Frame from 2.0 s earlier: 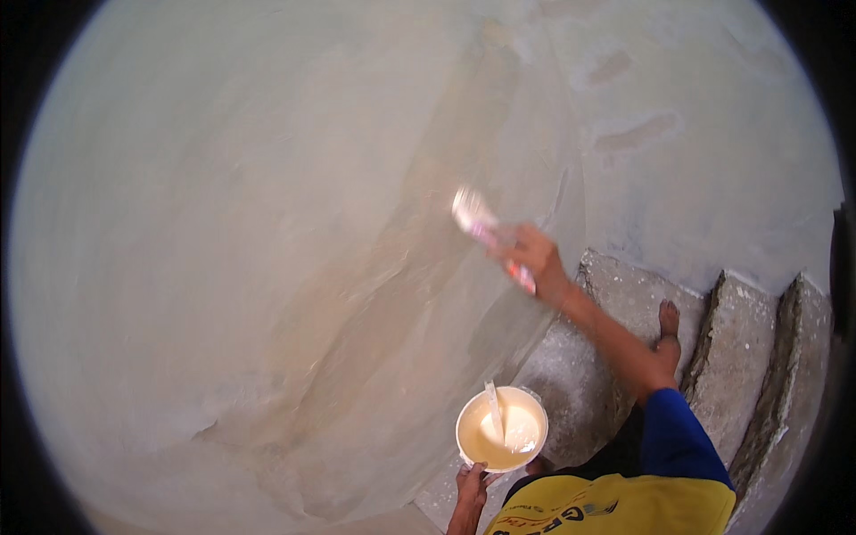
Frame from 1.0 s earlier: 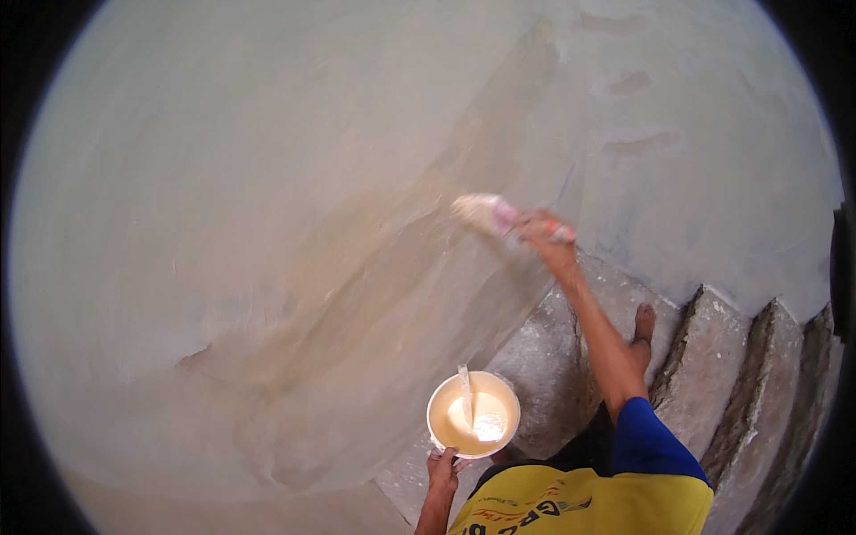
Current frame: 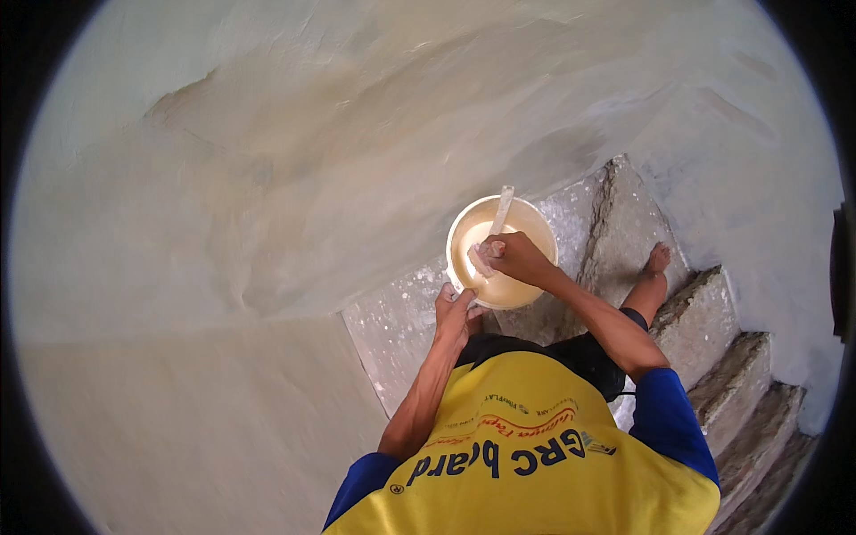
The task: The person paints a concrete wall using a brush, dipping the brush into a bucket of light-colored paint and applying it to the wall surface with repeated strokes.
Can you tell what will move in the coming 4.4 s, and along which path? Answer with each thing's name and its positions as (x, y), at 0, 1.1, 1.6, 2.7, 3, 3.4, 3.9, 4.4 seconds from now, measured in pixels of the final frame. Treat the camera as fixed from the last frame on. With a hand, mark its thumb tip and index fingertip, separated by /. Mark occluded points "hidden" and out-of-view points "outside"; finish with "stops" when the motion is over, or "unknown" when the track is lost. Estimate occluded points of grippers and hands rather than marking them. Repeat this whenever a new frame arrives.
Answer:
pink and orange paintbrush: (487, 255) (522, 215) (208, 5) hidden hidden outside (136, 224) (281, 128)
white paint bucket with stir stick: (502, 251) (483, 255) (457, 264) (417, 301) stops
left hand: (473, 289)/(470, 281) (463, 288)/(455, 290) (442, 301)/(436, 297) (414, 338)/(410, 336) stops
right hand: (489, 258)/(488, 252) (548, 214)/(540, 205) outside unknown

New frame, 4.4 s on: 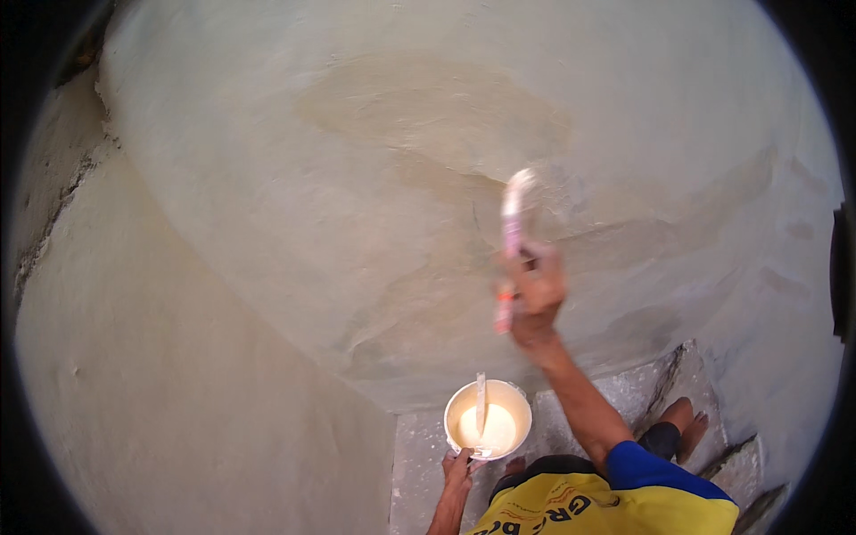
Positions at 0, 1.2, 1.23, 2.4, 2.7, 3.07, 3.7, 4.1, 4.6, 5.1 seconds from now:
pink and orange paintbrush: (512, 241) (643, 244) (648, 249) (527, 291) (619, 289) (477, 318) (511, 240) (505, 185) (346, 139) (328, 50)
right hand: (512, 275)/(508, 252) (647, 254)/(648, 244) (653, 260)/(654, 250) (532, 321)/(528, 304) (605, 311)/(604, 297) (494, 341)/(485, 327) (499, 263)/(497, 242) (503, 206)/(495, 189) (355, 153)/(346, 141) (327, 50)/(337, 46)

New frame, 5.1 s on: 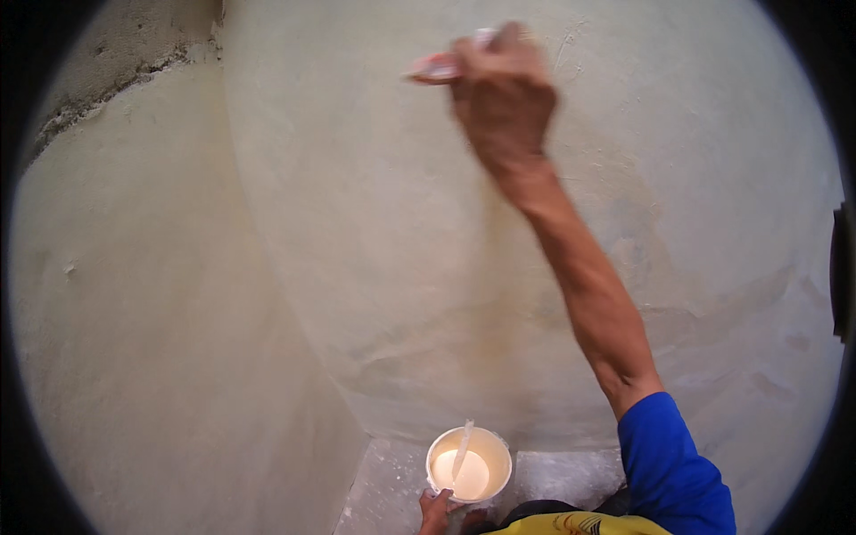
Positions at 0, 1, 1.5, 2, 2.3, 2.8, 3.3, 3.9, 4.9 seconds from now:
pink and orange paintbrush: (461, 58) outside (510, 37) (705, 118) (504, 128) (669, 207) (639, 257) (612, 147) hidden
right hand: (460, 58)/(471, 58) outside (502, 42)/(508, 44) (696, 111)/(694, 100) (506, 133)/(505, 132) (648, 214)/(651, 196) (643, 273)/(644, 260) (624, 162)/(625, 156) (601, 17)/(589, 9)

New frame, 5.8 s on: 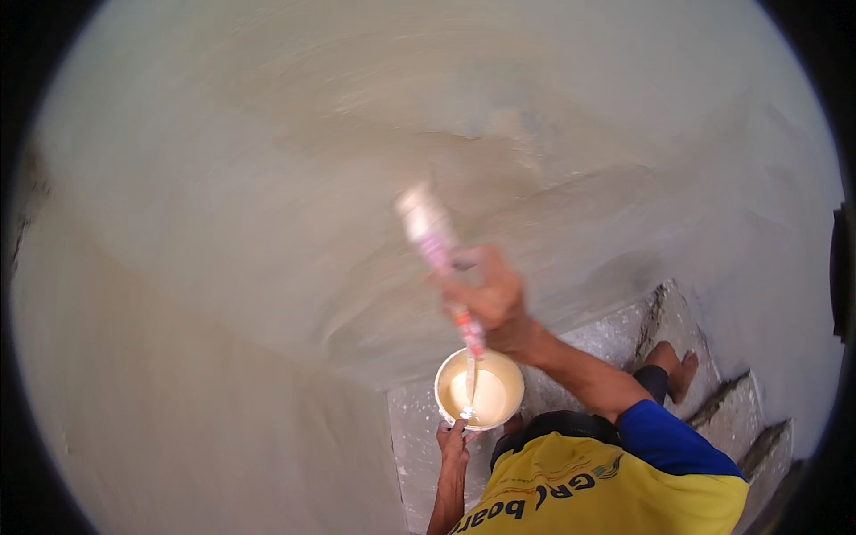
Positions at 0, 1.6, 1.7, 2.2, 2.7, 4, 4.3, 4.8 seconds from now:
pink and orange paintbrush: (440, 261) (702, 302) (707, 324) (714, 342) (646, 398) (615, 350) (577, 338) (540, 391)
white paint bucket with stir stick: (479, 389) (489, 390) (490, 393) (496, 392) (528, 387) (542, 387) (531, 396) (531, 402)
left hand: (465, 419)/(460, 416) (453, 420)/(451, 412) (453, 420)/(452, 411) (461, 414)/(459, 407) (503, 402)/(502, 400) (529, 401)/(527, 400) (522, 412)/(519, 411) (527, 419)/(524, 421)
right hand: (459, 279)/(447, 264) (719, 319)/(715, 310) (722, 344)/(718, 335) (729, 367)/(722, 358) (652, 420)/(652, 404) (629, 359)/(624, 354) (592, 326)/(587, 326) (543, 387)/(544, 387)

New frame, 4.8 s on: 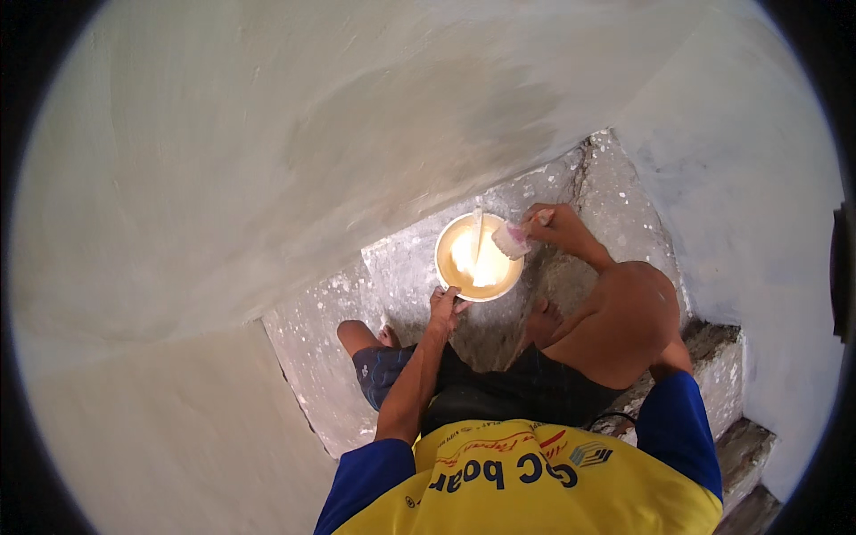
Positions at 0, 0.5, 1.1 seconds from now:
pink and orange paintbrush: (519, 234) (475, 268) (470, 271)
left hand: (460, 284)/(453, 287) (383, 329)/(371, 314) (329, 358)/(335, 347)
right hand: (529, 227)/(527, 228) (472, 270)/(478, 267) (466, 274)/(473, 272)

